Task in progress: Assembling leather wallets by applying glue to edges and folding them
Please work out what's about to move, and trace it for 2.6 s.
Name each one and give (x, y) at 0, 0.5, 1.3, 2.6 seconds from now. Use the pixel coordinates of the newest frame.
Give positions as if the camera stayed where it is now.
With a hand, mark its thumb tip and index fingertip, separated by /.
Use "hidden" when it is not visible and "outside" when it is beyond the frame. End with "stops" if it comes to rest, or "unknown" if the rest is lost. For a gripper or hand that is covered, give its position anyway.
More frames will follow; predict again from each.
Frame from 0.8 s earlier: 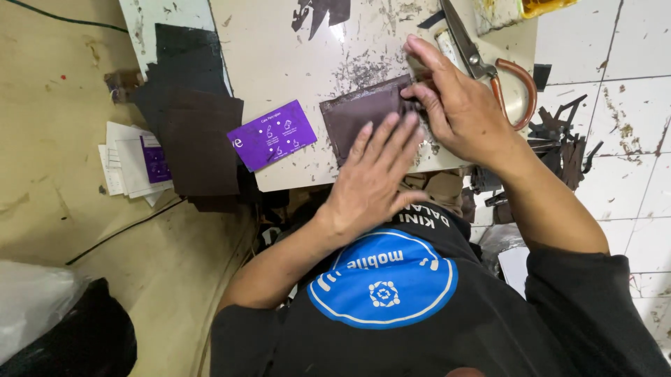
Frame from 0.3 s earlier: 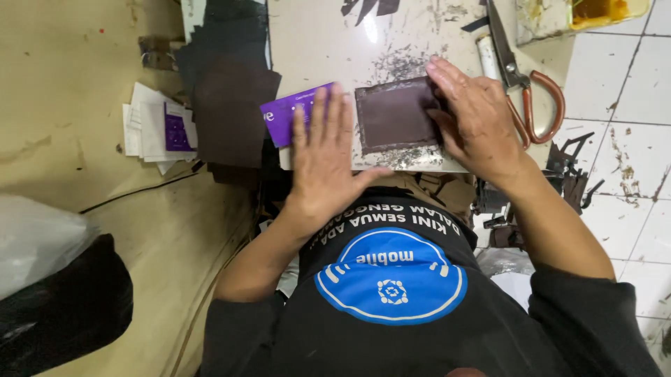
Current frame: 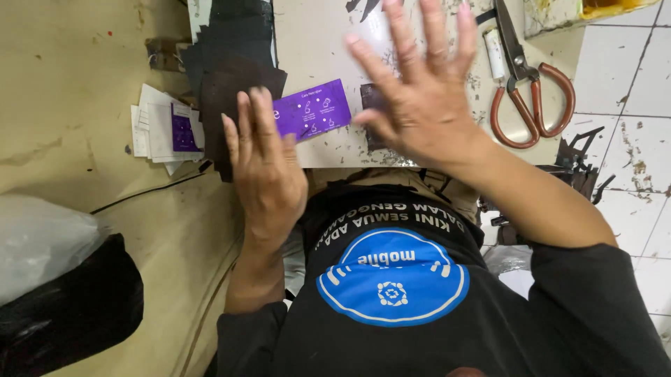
dark brown rectangular leather piece: (401, 115) (429, 85) (409, 82) (371, 118)
left hand: (293, 133)/(255, 97) (313, 117)/(290, 82) (375, 90)/(391, 77) (276, 121)/(258, 101)
right hand: (354, 117)/(352, 38) (380, 113)/(376, 16) outside (307, 99)/(300, 13)

